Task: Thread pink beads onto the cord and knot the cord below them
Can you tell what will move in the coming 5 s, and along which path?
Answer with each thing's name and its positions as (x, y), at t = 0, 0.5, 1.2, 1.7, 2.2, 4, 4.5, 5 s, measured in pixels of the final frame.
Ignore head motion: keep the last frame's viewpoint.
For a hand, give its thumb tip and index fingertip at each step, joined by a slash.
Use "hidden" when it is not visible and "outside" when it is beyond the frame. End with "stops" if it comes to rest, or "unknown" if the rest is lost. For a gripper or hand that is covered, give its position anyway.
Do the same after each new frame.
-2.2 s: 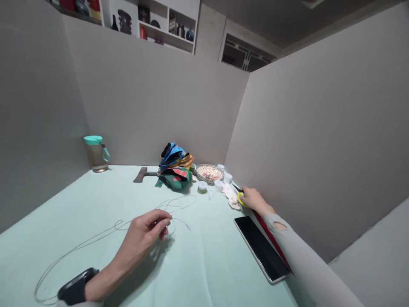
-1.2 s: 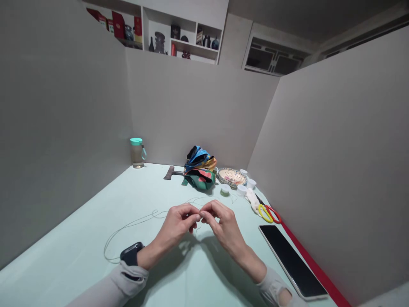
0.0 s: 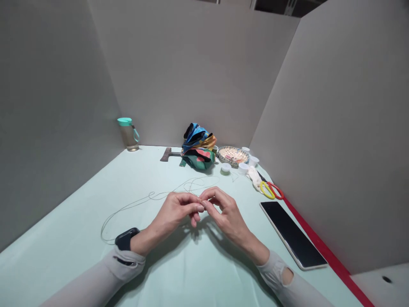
thin green cord: (127, 206) (126, 207) (125, 208) (155, 200) hidden (139, 164) stops
stack of colorful fabric pouches: (199, 148) (199, 148) (199, 148) (199, 148) (199, 148) (195, 143) (196, 144) (197, 138)
left hand: (205, 206)/(204, 209) (207, 207)/(202, 212) (204, 208)/(202, 213) (134, 191)/(133, 195) unknown
right hand: (203, 200)/(201, 203) (201, 203)/(200, 208) (203, 202)/(202, 207) (317, 143)/(321, 152) (272, 142)/(275, 146) (184, 158)/(182, 141) (192, 154)/(192, 147) (191, 146)/(192, 140)

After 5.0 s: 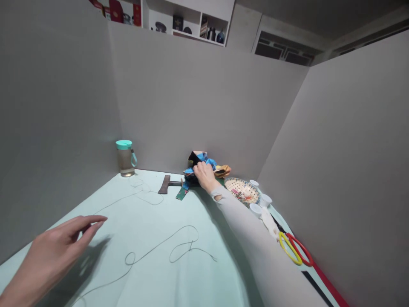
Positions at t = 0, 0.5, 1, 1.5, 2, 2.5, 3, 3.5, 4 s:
stack of colorful fabric pouches: (203, 170) (245, 173) (246, 178) stops
green thread spool: hidden (213, 178) (213, 178) (213, 178) (213, 178) (211, 177) (231, 173) (239, 189) hidden
left hand: (93, 221)/(103, 222) (100, 226)/(109, 226) (107, 228)/(111, 228) (142, 233)/(143, 233) (167, 227)/(167, 228) (164, 229)/(165, 235) stops
right hand: (195, 177)/(196, 170) (233, 180)/(234, 173) (230, 183)/(230, 175) (209, 181)/(212, 175) (212, 179)/(214, 174) (210, 179)/(212, 174) (228, 172)/(230, 168) (236, 188)/(237, 185) (236, 193)/(235, 188)

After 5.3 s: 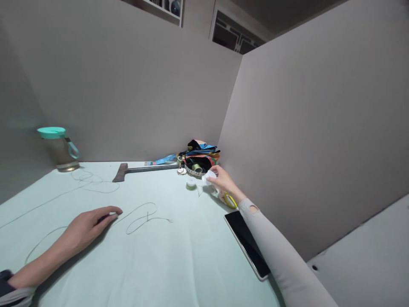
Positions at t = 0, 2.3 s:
white thread spool: (209, 178) (170, 244)
right hand: (204, 176)/(206, 172) (158, 266)/(165, 243)

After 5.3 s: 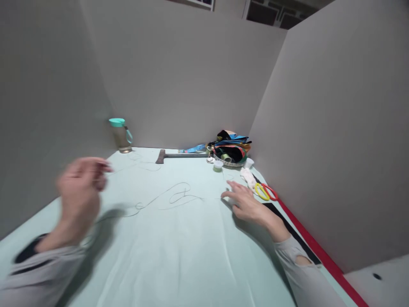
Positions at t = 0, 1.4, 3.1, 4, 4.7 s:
thin white cord: (128, 173) (191, 219) (191, 220) (189, 222) (188, 232)
small metal needle: hidden hidden (192, 225) (188, 232) (187, 240)
left hand: (128, 163)/(131, 172) (192, 208)/(198, 222) (188, 244)/(199, 247) (191, 252)/(200, 264) (190, 254)/(198, 269)
right hand: (237, 204)/(223, 197) (197, 229)/(186, 233) (194, 224)/(195, 231) (190, 230)/(189, 228) (192, 234)/(187, 241)

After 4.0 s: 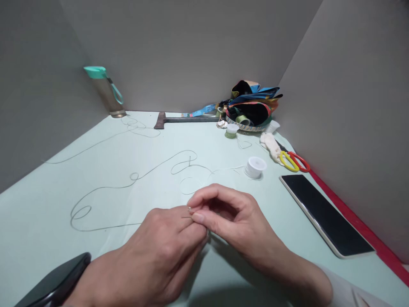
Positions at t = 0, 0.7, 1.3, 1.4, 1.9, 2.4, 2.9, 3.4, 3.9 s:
thin white cord: (190, 200) (188, 213) (203, 227) (202, 216) (206, 235) (204, 236) (201, 236) (201, 238) (202, 240)
small metal needle: (188, 216) (186, 227) (203, 190) (202, 189) (199, 198) (198, 200) (197, 207) (199, 209) hidden
left hand: (194, 238)/(206, 253) (193, 240)/(204, 258) (192, 208)/(194, 216) (187, 189)/(189, 192) (206, 205)/(199, 220) (202, 206)/(203, 223) (198, 211)/(197, 228) (200, 214)/(198, 231) (200, 214)/(198, 230)
right hand: (191, 213)/(188, 210) (194, 219)/(186, 229) (204, 193)/(207, 199) (203, 192)/(206, 198) (202, 199)/(201, 204) (199, 201)/(198, 206) (194, 206)/(192, 204) (196, 206)/(194, 207) (196, 205)/(196, 209)

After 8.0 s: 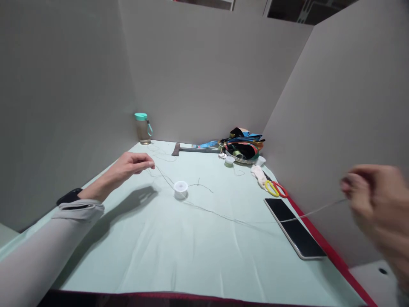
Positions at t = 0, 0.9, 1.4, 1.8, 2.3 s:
thin white cord: (246, 222) (182, 198) (190, 174) (206, 173) (215, 175)
left hand: (155, 164)/(153, 169) (183, 172)/(179, 182) (184, 173)/(181, 180) (180, 174)/(178, 180) (179, 176)/(177, 182)

